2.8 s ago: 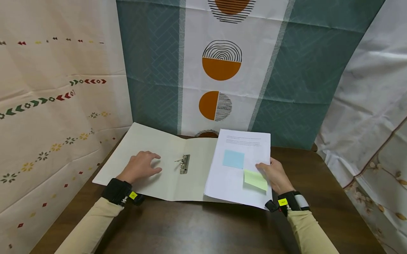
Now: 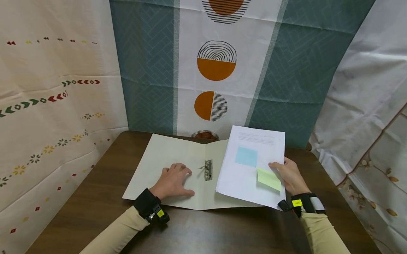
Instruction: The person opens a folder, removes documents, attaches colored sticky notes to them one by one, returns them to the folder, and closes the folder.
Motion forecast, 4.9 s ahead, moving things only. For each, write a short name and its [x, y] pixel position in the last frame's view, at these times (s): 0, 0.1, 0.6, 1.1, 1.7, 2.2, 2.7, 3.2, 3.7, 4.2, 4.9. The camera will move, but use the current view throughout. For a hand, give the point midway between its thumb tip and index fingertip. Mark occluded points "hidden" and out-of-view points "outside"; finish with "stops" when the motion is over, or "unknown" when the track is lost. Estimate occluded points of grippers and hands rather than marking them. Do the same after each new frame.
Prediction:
stack of white documents with sticky notes: [252, 165] [251, 166] [244, 178] [242, 180] [240, 182] [227, 176] stops
right hand: [271, 160] [269, 161] [260, 170] [259, 174] [266, 167] [247, 157] [215, 154] [199, 165] [198, 168] [201, 158] [205, 152]

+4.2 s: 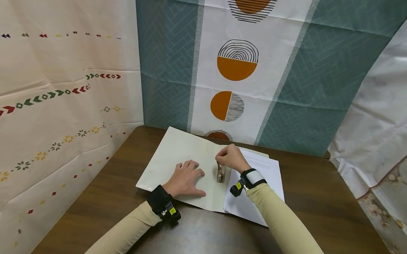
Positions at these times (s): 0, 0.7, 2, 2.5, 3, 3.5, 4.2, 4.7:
stack of white documents with sticky notes: [265, 176] [265, 176] [265, 176] [265, 176] [265, 176] [260, 188] [256, 191] [260, 188]
right hand: [215, 159] [219, 153] [238, 152] [266, 157] [276, 165] [272, 178] [268, 182] [275, 172]

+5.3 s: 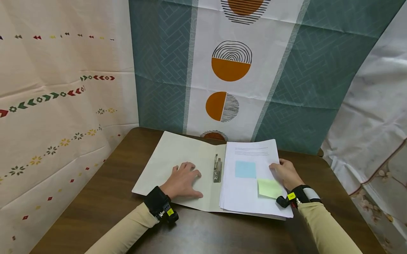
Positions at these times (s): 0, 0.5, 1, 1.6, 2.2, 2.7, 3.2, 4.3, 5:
cream folder with metal clip: [210, 176] [210, 176] [210, 176] [210, 176] [210, 174] [208, 174] [207, 173] [201, 171] [200, 169]
stack of white documents with sticky notes: [254, 176] [250, 173] [249, 177] [247, 178] [250, 179] [252, 174] [251, 175] [236, 177] [235, 179]
left hand: [199, 187] [199, 187] [199, 187] [199, 187] [211, 197] [206, 198] [205, 199] [199, 198] [200, 197]
right hand: [273, 163] [269, 161] [268, 168] [267, 167] [269, 168] [272, 165] [271, 165] [254, 165] [260, 161]

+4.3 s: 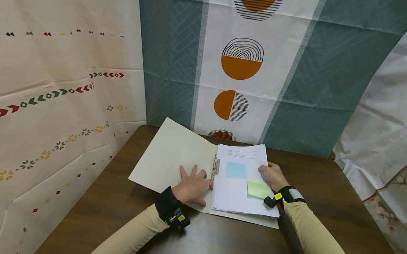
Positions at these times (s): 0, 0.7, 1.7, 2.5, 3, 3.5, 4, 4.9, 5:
left hand: [206, 199] [207, 198] [207, 198] [225, 205] [221, 210] stops
right hand: [263, 166] [269, 163] [265, 164] [261, 158] [243, 156] [219, 154] [214, 155] stops

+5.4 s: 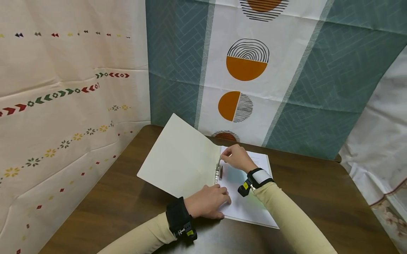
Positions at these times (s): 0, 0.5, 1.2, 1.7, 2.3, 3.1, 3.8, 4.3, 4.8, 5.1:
right hand: [219, 158] [215, 171] [213, 173] [213, 178] [213, 181] [214, 184] [214, 186] [214, 187] [214, 186] [217, 183]

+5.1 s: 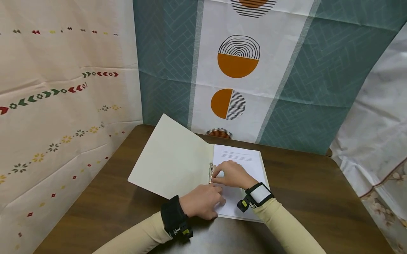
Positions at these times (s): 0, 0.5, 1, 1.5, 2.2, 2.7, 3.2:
cream folder with metal clip: [203, 169] [203, 169] [203, 169] [203, 169] [203, 169] [212, 166] [215, 167]
left hand: [217, 212] [220, 206] [219, 202] [214, 177] [141, 140] [154, 148] [177, 147]
right hand: [211, 181] [238, 185] [248, 193] stops

